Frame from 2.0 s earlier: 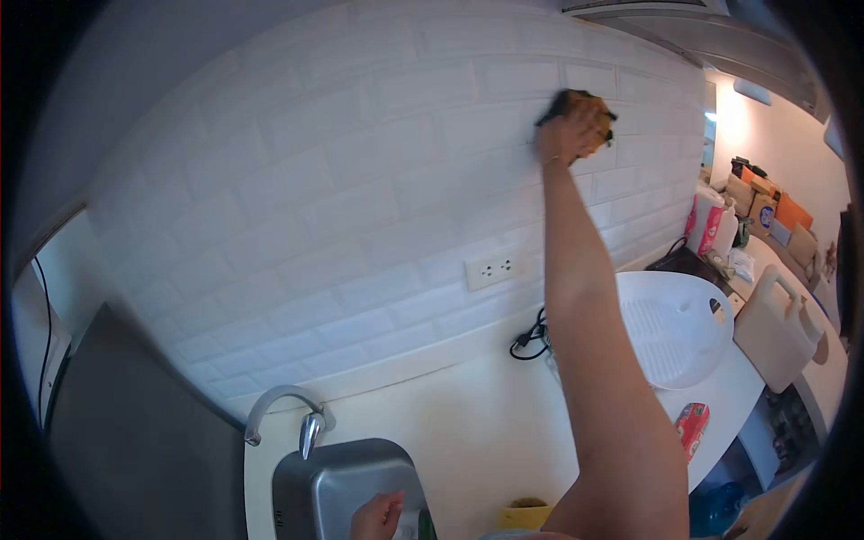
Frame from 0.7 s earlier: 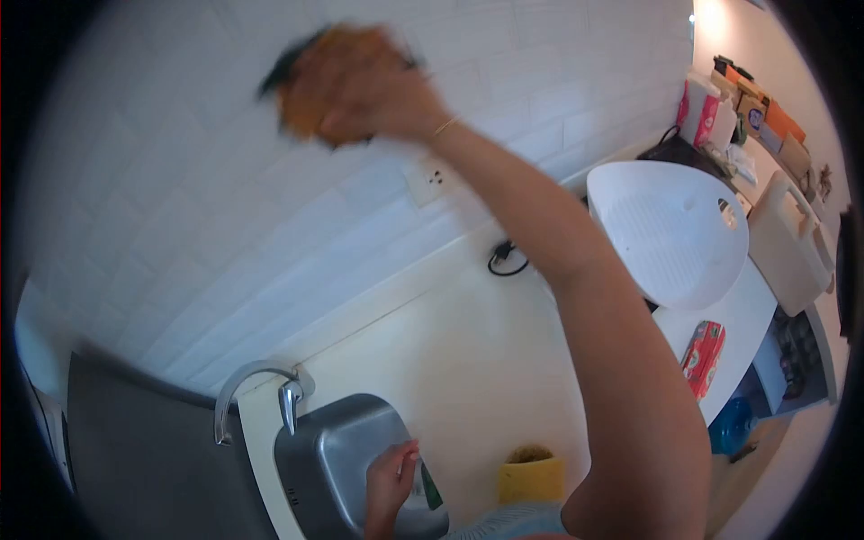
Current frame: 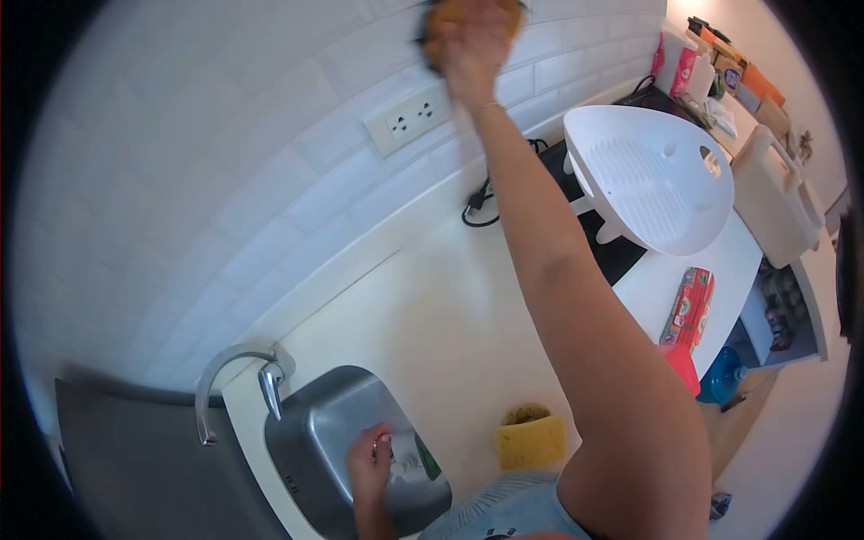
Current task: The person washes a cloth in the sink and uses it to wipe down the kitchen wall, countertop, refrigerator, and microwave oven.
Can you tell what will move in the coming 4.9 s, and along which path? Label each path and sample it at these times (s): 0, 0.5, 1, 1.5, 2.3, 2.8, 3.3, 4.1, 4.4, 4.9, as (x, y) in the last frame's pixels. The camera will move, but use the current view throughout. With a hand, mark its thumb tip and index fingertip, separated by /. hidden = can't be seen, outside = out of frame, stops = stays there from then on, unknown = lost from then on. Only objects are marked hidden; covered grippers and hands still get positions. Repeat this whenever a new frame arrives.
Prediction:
yellow and dark green cloth: (466, 30) (414, 174) (339, 224) (438, 70) (418, 137) (213, 222) (154, 279) (294, 308) (304, 336) (492, 252)
left hand: (386, 432)/(387, 425) (381, 433)/(382, 424) (364, 435)/(364, 427) (367, 434)/(367, 425) (351, 465)/(350, 458) (349, 469)/(346, 461) (357, 491)/(353, 484) (363, 512)/(359, 504) (364, 507)/(363, 499) (377, 509)/(375, 502)
right hand: (448, 37)/(448, 22) (398, 193)/(417, 162) (325, 250)/(318, 226) (404, 73)/(432, 38) (397, 142)/(431, 107) (230, 220)/(204, 208) (150, 256)/(123, 257) (308, 315)/(283, 321) (306, 348)/(296, 340) (470, 258)/(470, 236)

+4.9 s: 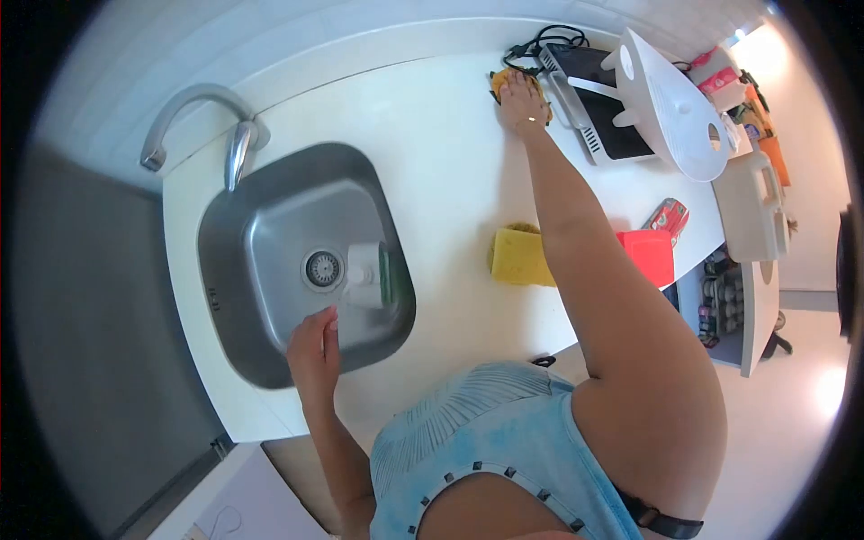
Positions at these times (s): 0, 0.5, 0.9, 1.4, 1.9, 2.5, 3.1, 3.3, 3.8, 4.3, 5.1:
yellow and dark green cloth: (517, 94) (492, 131) (427, 244) (320, 108) (274, 140) (227, 155) (219, 147) (236, 136) (224, 152) (171, 213) (360, 389)
left hand: (330, 318)/(329, 309) (316, 354)/(316, 344) (313, 368)/(312, 358) (283, 381)/(283, 373) (246, 383)/(247, 373) (250, 374)/(250, 364) (252, 376)/(251, 366) (243, 377)/(240, 367) (235, 380)/(232, 371) (220, 404)/(217, 395) (233, 462)/(231, 453)
right hand: (496, 90)/(501, 75) (491, 144)/(475, 136) (442, 241)/(431, 236) (311, 119)/(307, 103) (278, 158)/(269, 147) (234, 183)/(235, 175) (208, 143)/(213, 134) (228, 141)/(236, 136) (208, 155)/(215, 136) (163, 233)/(156, 218) (357, 405)/(339, 385)

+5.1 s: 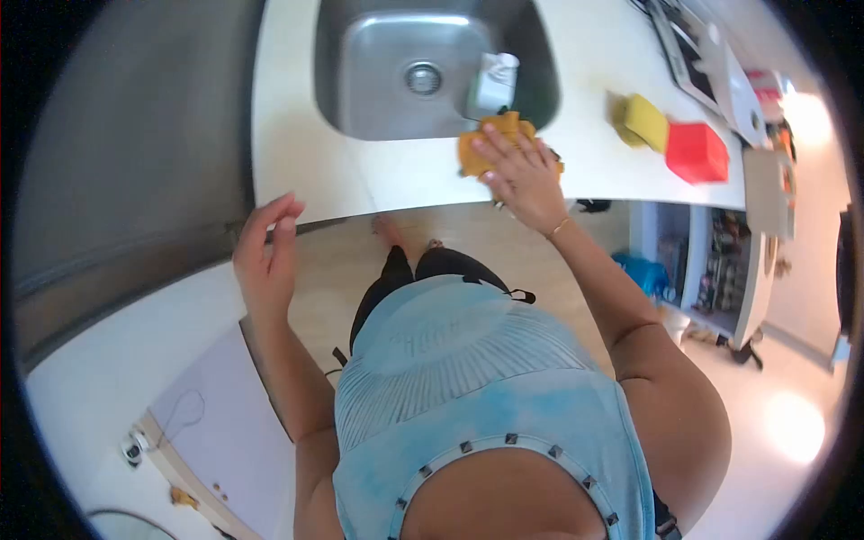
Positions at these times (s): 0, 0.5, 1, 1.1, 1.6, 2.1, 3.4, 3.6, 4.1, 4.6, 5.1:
yellow and dark green cloth: (505, 147) (584, 106) (611, 102) (621, 91) (633, 152) (622, 128) (462, 18) (444, 8) (445, 23) (435, 31) (441, 12)
left hand: (285, 213)/(289, 196) (376, 205)/(382, 191) (388, 83)/(396, 78) (404, 78)/(412, 74) (482, 78)/(486, 76) (492, 64)/(498, 60) (441, 17)/(433, 18) outside/(429, 1) outside (419, 3)/(424, 6) outside
right hand: (488, 173)/(478, 140) (564, 100)/(574, 78) (603, 92)/(619, 81) (610, 79)/(625, 70) (630, 164)/(637, 141) (618, 120)/(625, 104) (460, 3)/outside outside outside outside outside

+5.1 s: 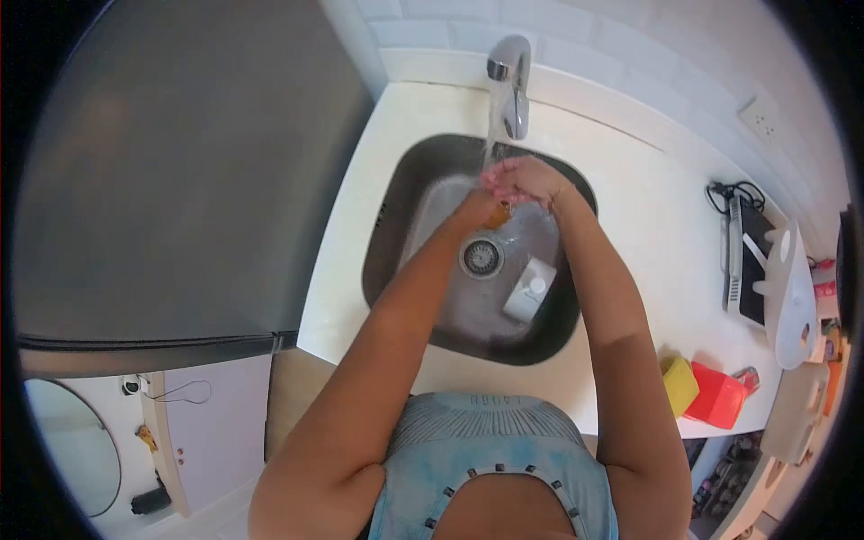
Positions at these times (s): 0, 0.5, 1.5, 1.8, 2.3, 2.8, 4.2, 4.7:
yellow and dark green cloth: (497, 215) (479, 204) (473, 208) (485, 211) (484, 216) (480, 231) (489, 244) hidden
left hand: (516, 194)/(518, 183) (487, 203)/(481, 192) (476, 188)/(471, 184) (496, 208)/(487, 204) (513, 188)/(498, 209) (503, 188)/(500, 206) (503, 248)/(498, 260) (486, 240)/(482, 241)
right hand: (492, 170)/(487, 171) (494, 152)/(495, 175) (493, 195)/(486, 187) (505, 157)/(490, 175) (425, 265)/(447, 250) (457, 288)/(468, 284) (409, 318)/(426, 305) (406, 309)/(404, 298)

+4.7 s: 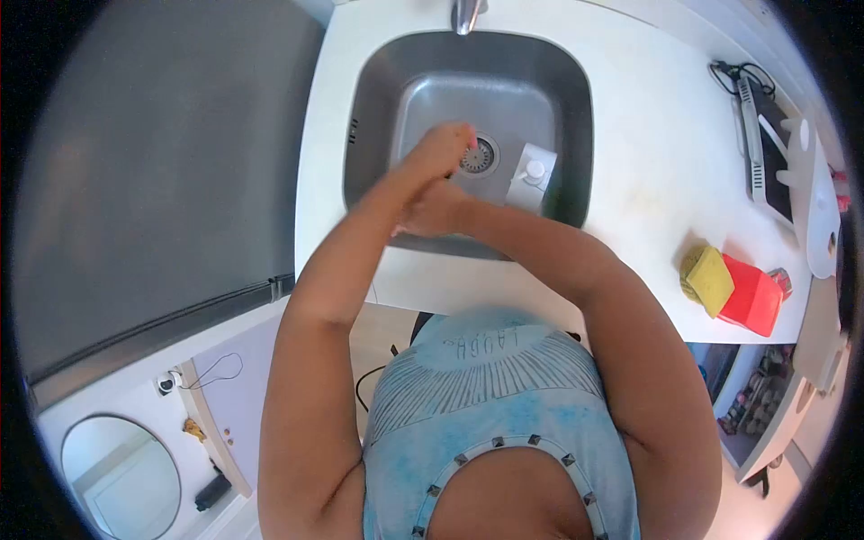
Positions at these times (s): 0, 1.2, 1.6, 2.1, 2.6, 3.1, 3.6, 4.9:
yellow and dark green cloth: hidden (452, 135) hidden hidden hidden (80, 146) (155, 124) (306, 15)
left hand: (468, 128)/(465, 132) (366, 236)/(359, 179) (339, 366)/(336, 334) (297, 359)/(294, 341) (304, 342)/(302, 332) (296, 332)/(295, 323) (312, 349)/(310, 340) (315, 326)/(315, 319)
right hand: (395, 220)/(392, 209) (405, 68)/(429, 74) unknown

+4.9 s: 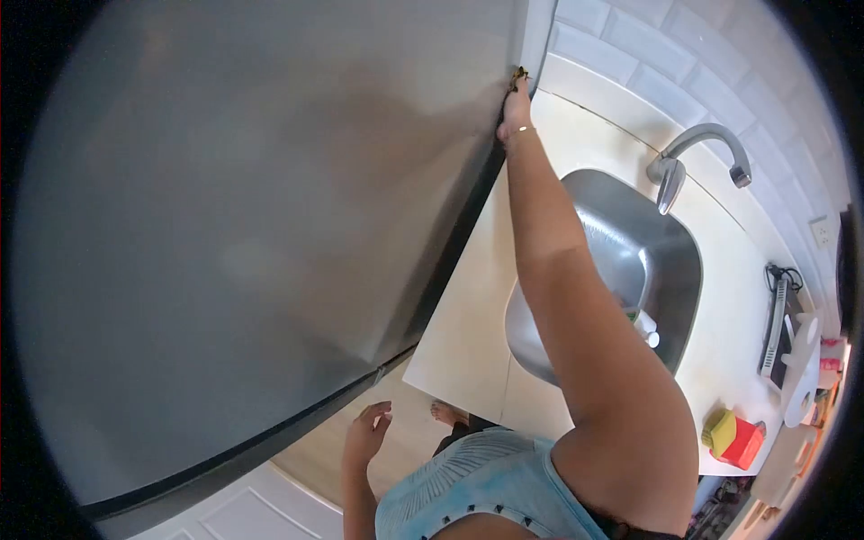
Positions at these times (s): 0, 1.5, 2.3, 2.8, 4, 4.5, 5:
yellow and dark green cloth: (518, 81) (185, 501) hidden hidden hidden hidden hidden
left hand: (388, 413)/(387, 404) (334, 469)/(335, 457) unknown
right hand: (517, 73)/(496, 70) (173, 480)/(170, 505) unknown

